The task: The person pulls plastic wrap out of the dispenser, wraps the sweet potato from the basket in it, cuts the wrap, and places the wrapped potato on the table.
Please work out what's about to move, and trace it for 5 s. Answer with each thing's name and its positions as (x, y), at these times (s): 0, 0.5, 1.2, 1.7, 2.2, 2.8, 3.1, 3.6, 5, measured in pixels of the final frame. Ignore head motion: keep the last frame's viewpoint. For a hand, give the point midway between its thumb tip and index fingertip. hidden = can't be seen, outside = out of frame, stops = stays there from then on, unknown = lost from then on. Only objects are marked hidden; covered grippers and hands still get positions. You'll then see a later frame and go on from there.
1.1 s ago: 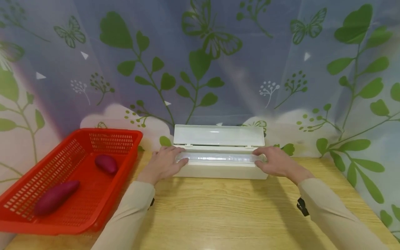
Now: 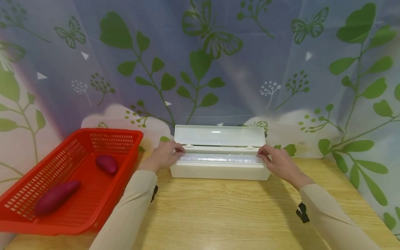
clear plastic wrap sheet: (220, 158) (219, 156) (220, 153) (220, 149) (220, 146) (220, 143) stops
left hand: (185, 152) (182, 149) (181, 142) (178, 138) (178, 134) (178, 129) (177, 128) (183, 132) (182, 127)
right hand: (255, 155) (254, 153) (257, 145) (259, 139) (262, 135) (264, 130) (264, 128) (264, 129) (253, 139)

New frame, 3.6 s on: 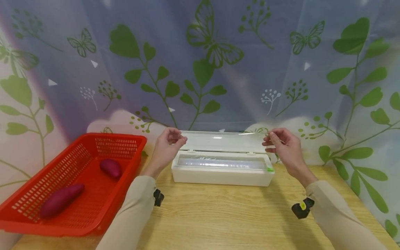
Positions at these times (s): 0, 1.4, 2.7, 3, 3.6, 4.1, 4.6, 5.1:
clear plastic wrap sheet: (223, 148) (221, 147) (223, 142) (223, 140) (224, 136) (224, 134) (224, 131) (223, 129)
left hand: (186, 137) (185, 132) (183, 125) (182, 123) (182, 117) (181, 113) (180, 109) (179, 105)
right hand: (265, 134) (254, 144) (264, 125) (265, 122) (267, 116) (268, 112) (269, 108) (272, 104)

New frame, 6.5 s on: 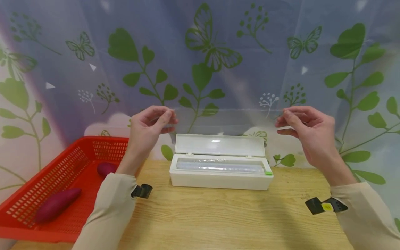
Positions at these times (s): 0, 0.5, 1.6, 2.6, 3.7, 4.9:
clear plastic wrap sheet: (224, 135) (223, 141) (222, 170) (219, 201) (220, 215) (218, 217)
left hand: (175, 114) (175, 125) (180, 156) (180, 208) (183, 229) (182, 219)
right hand: (280, 116) (277, 124) (265, 157) (261, 210) (252, 238) (249, 227)

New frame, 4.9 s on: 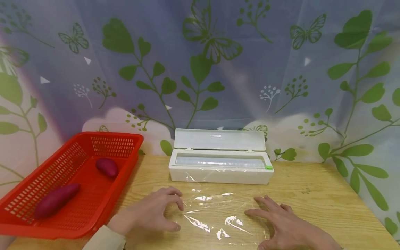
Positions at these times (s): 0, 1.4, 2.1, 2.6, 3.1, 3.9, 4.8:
left hand: (182, 215) (165, 166) (141, 150) (129, 149) (119, 155) (117, 165) (116, 161)

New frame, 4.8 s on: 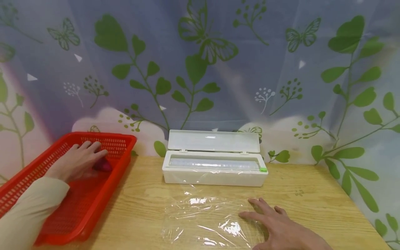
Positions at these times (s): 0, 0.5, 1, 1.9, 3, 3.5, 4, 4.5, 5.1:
short purple sweet potato: (101, 165) (96, 158) (103, 153) (130, 151) (158, 159) (179, 170) (200, 190) (209, 199) (214, 205)
left hand: (108, 163) (104, 156) (112, 152) (135, 148) (160, 157) (182, 168) (202, 188) (210, 196) (215, 201)

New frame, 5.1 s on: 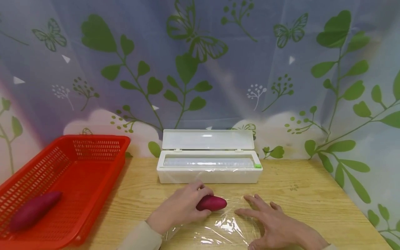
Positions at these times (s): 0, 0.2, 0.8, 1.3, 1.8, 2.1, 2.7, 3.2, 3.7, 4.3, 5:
left hand: (211, 200) (211, 200) (213, 202) (205, 208) (176, 242) (174, 240) (173, 237) (173, 235) (171, 234) (170, 230) (170, 218)
right hand: (239, 223) (239, 222) (239, 223) (239, 223) (239, 222) (239, 223) (241, 223) (246, 230) stops

